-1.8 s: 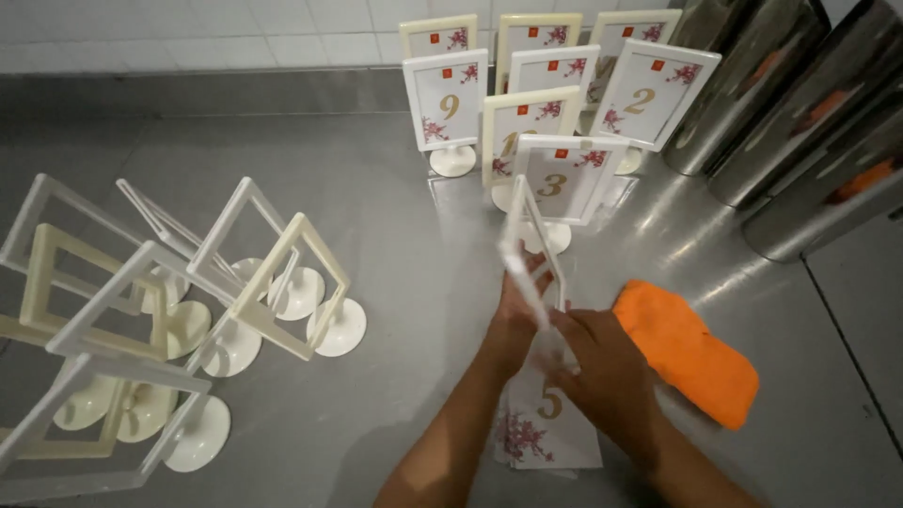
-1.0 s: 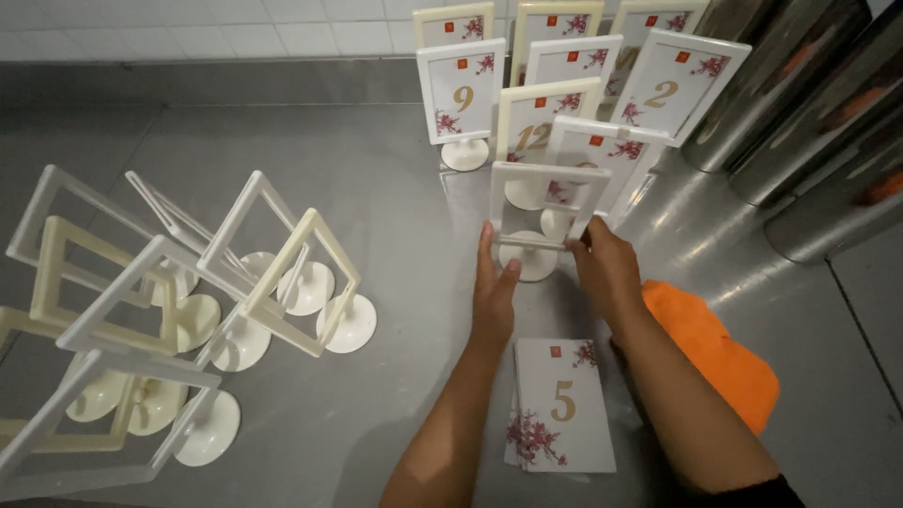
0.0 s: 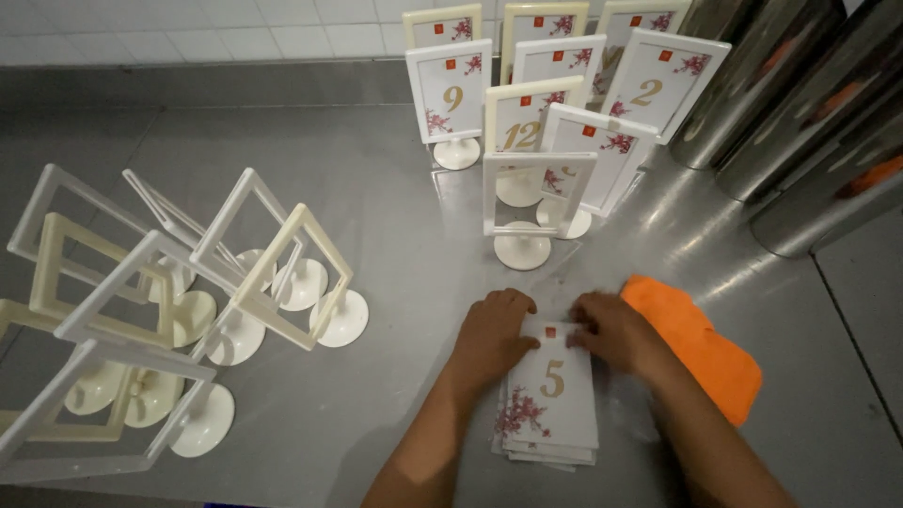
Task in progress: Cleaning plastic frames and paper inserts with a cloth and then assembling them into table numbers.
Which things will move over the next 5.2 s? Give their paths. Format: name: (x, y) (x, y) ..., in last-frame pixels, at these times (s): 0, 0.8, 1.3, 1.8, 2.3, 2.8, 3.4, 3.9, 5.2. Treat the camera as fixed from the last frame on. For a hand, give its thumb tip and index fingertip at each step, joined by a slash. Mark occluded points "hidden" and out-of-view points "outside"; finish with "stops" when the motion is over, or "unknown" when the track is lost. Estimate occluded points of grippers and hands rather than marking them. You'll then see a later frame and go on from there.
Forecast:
orange cloth: (697, 343) (647, 320) (612, 279) (539, 293) (541, 295) (529, 303) (518, 316) (513, 322) (507, 344)
clear plastic sheet: (553, 327) (542, 310) (545, 306) hidden hidden hidden (535, 305) (528, 301) (512, 291)
left hand: (536, 345)/(533, 311) (485, 261)/(563, 247) (499, 273)/(560, 251) (522, 281)/(558, 259) (499, 275)/(566, 262) (486, 275)/(555, 263) (495, 268)/(552, 252) (480, 266)/(546, 249) (445, 262)/(507, 231)
right hand: (573, 338)/(577, 316) (632, 336)/(630, 292) (624, 302)/(620, 254) (531, 338)/(535, 287) (558, 322)/(549, 278) (543, 335)/(533, 288) (542, 335)/(526, 301) (537, 352)/(522, 317) (532, 373)/(510, 328)

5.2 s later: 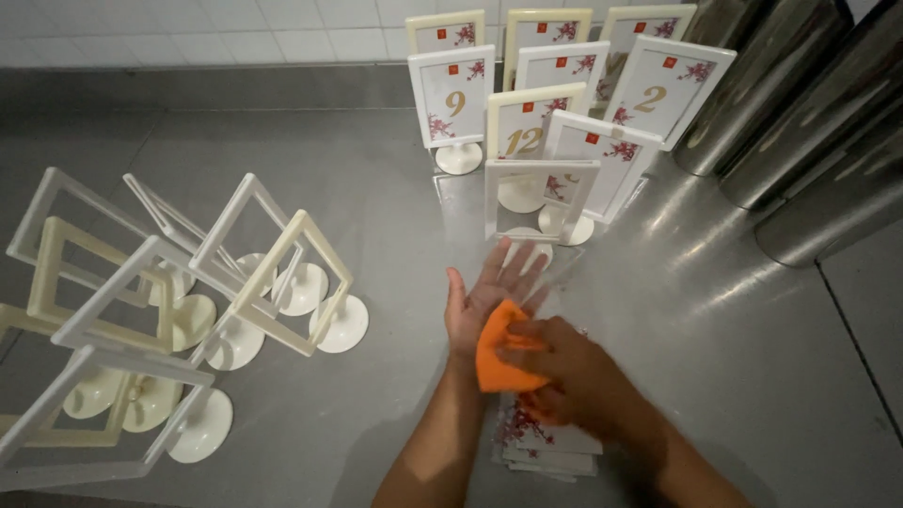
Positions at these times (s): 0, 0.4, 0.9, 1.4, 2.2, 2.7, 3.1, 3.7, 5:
orange cloth: (508, 351) (533, 323) (550, 316) (548, 313) (529, 326) (639, 304) (672, 330) (672, 330) (563, 297)
clear plastic sheet: (514, 296) hidden hidden hidden (524, 309) (512, 298) (533, 303) (533, 313) hidden
left hand: (446, 267)/(508, 236) (484, 275)/(551, 256) (506, 285)/(569, 277) (512, 286)/(567, 276) (480, 272)/(539, 251) (460, 266)/(511, 238) (503, 282)/(524, 247) (467, 285)/(541, 250) (509, 290)/(575, 273)
right hand: (533, 379)/(511, 334) (553, 347)/(539, 303) (571, 329)/(558, 288) (572, 327)/(560, 287) (552, 347)/(531, 305) (619, 320)/(623, 279) (585, 321)/(584, 281) (522, 365)/(517, 326) (568, 324)/(564, 289)

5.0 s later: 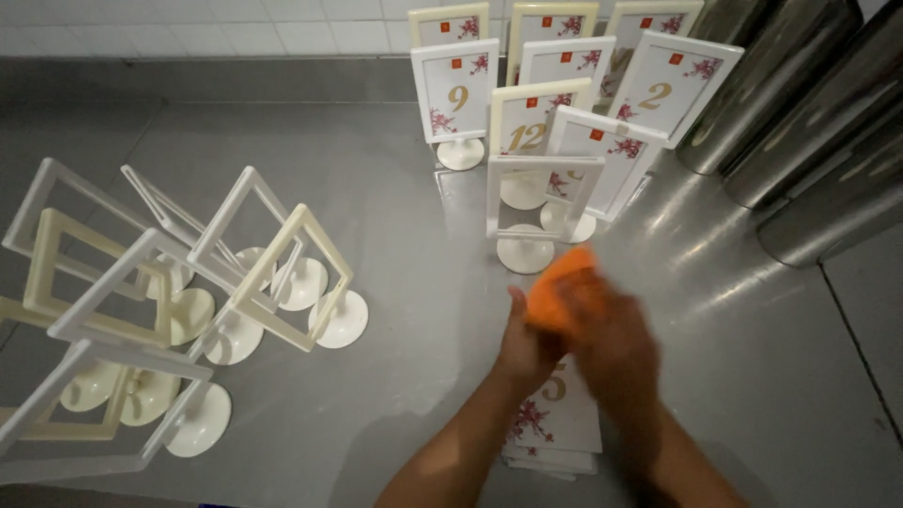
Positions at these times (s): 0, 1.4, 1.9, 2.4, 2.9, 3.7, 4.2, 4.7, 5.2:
orange cloth: (564, 294) (534, 321) (535, 329) (531, 338) (525, 340) (527, 325) (626, 297) (626, 325) (626, 325)
clear plastic sheet: hidden hidden (538, 308) (532, 304) (528, 301) (529, 304) (532, 308) (566, 315) (594, 291)
left hand: (510, 287)/(576, 270) (491, 276)/(568, 266) (486, 272)/(552, 253) (486, 269)/(543, 248) (469, 267)/(531, 242) (472, 269)/(536, 246) (497, 268)/(557, 254) (552, 313)/(575, 303) (490, 230)/(470, 206)
right hand: (568, 321)/(565, 286) (550, 355)/(541, 305) (549, 364)/(532, 309) (545, 364)/(531, 320) (542, 379)/(522, 328) (542, 363)/(530, 312) (619, 315)/(623, 268) (609, 304)/(604, 279) (629, 290)/(623, 277)

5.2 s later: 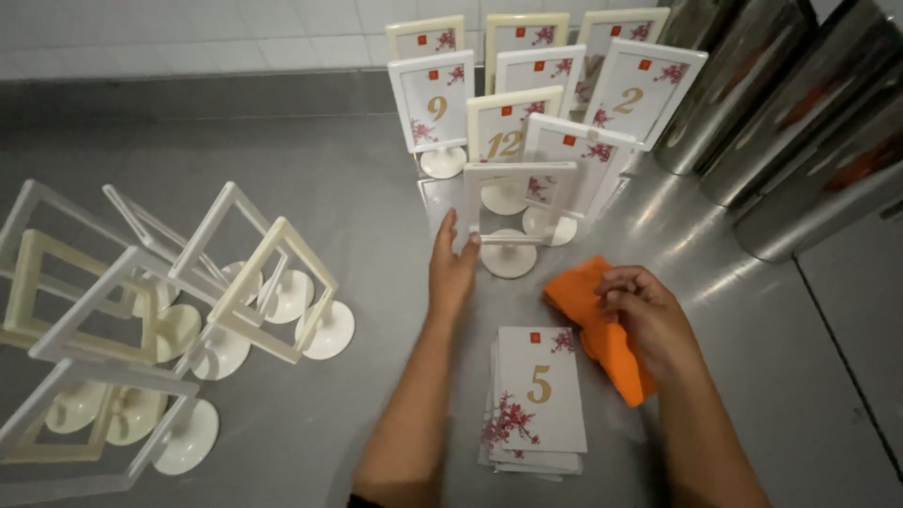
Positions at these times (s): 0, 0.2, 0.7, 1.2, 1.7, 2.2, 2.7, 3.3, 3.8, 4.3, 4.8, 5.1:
white plastic frame stand: (516, 206) (516, 207) (456, 248) (499, 278) (505, 283) (505, 283) (507, 282) (522, 271) (510, 262) (504, 268) stops
clear plastic sheet: (578, 294) (579, 294) (591, 287) (614, 283) (618, 286) (613, 287) (583, 285) (555, 267) (527, 248) (512, 255) (509, 265) (510, 266)
left hand: (474, 237)/(455, 215) (476, 237)/(468, 225) (405, 262)/(407, 249) (439, 278)/(447, 262) (445, 280)/(453, 264) (445, 279)/(452, 264) (450, 280)/(457, 266) (469, 279)/(473, 274) (485, 269)/(479, 259) (479, 268)/(479, 272) (477, 275)/(480, 275) (479, 286)/(479, 284)
right hand: (612, 291)/(606, 279) (611, 291)/(604, 277) (627, 278)/(627, 267) (671, 274)/(680, 268) (675, 276)/(684, 271) (670, 279)/(680, 272) (638, 290)/(641, 280) (618, 269)/(611, 263) (582, 236)/(571, 230) (570, 231)/(567, 220) (541, 278)/(537, 272) (538, 288)/(534, 280)

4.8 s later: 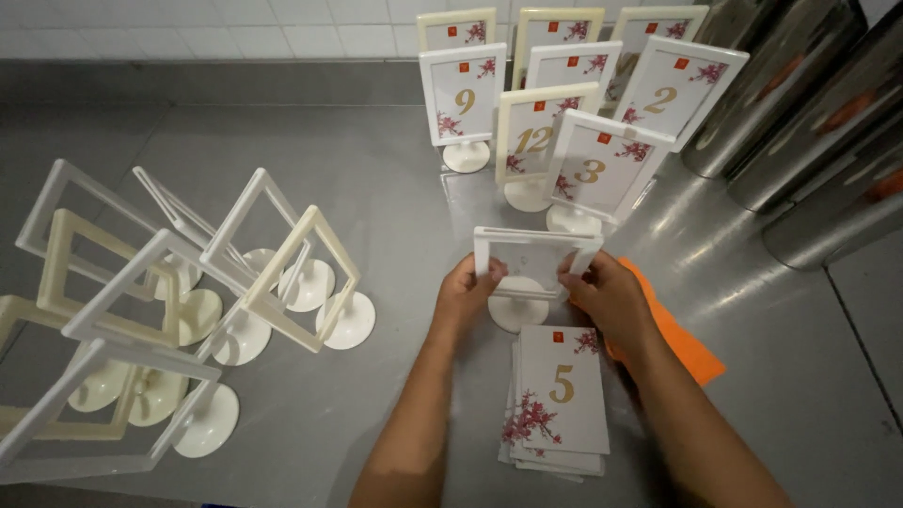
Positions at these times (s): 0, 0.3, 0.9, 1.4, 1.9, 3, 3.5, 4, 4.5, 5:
white plastic frame stand: (532, 267) (533, 266) (533, 266) (534, 265) (528, 207) (527, 194) stops
orange cloth: (666, 332) (666, 332) (666, 332) (666, 332) (666, 332) (666, 332) (666, 332) (662, 318) (631, 302) (622, 292)
clear plastic sheet: (533, 262) (533, 263) (533, 263) (534, 262) (528, 205) (526, 192) stops
number 5 paper card: (563, 385) (563, 385) (563, 385) (563, 385) (563, 385) (573, 367) (567, 334) (545, 290) (567, 307) (573, 315)
left hand: (497, 271)/(501, 271) (499, 282)/(499, 281) (497, 287)/(494, 284) (485, 287)/(472, 283) (480, 257)/(474, 239) (544, 338)/(536, 313) (525, 315)/(555, 314) (530, 296)/(543, 279) (547, 317)/(566, 293) (518, 295)/(572, 287)
right hand: (564, 277)/(560, 270) (560, 286)/(556, 279) (556, 291)/(554, 285) (564, 299)/(577, 289) (558, 256)/(568, 218) (581, 334)/(586, 311) (589, 297)/(594, 298) (629, 333)/(633, 289) (629, 314)/(631, 271) (582, 317)/(586, 284)

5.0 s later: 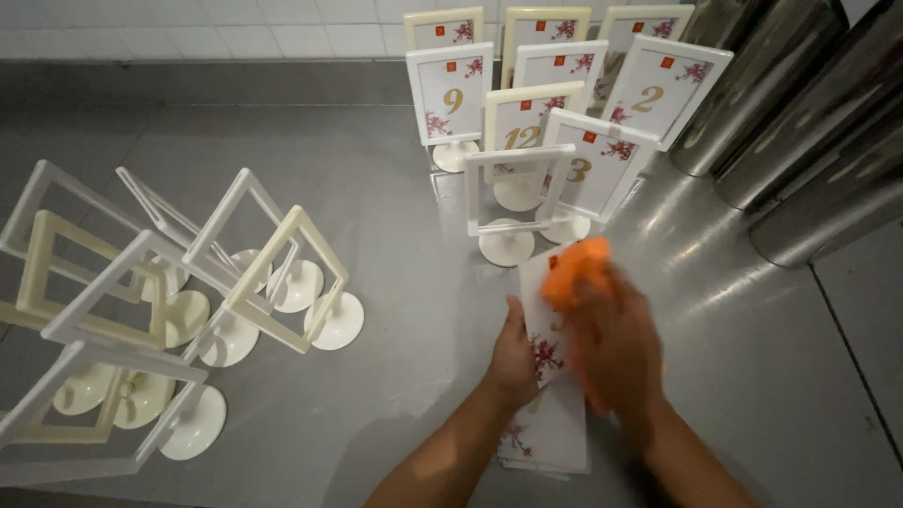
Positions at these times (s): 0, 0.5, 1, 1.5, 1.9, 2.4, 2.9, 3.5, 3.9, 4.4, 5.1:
orange cloth: (581, 285) (598, 291) (589, 290) (575, 295) (563, 306) (567, 306) (566, 309) (560, 310) (597, 292) (588, 295) (530, 334)
number 5 paper card: (562, 313) (568, 320) (558, 314) (547, 308) (528, 294) (515, 284) (520, 289) (549, 306) (558, 315) (563, 318) (522, 284)
left hand: (508, 294)/(562, 286) (514, 298)/(570, 300) (503, 292)/(559, 282) (500, 286)/(554, 278) (482, 279)/(543, 268) (465, 275)/(523, 263) (470, 277)/(529, 260) (497, 287)/(563, 290) (510, 298)/(561, 302) (514, 296)/(565, 303) (490, 283)/(542, 279)
right hand: (571, 316)/(575, 283) (587, 316)/(585, 290) (582, 319)/(580, 288) (571, 324)/(565, 298) (564, 329)/(552, 306) (573, 338)/(562, 322) (570, 343)/(559, 325) (565, 342)/(555, 323) (597, 319)/(590, 287) (588, 323)/(580, 292) (548, 367)/(537, 345)

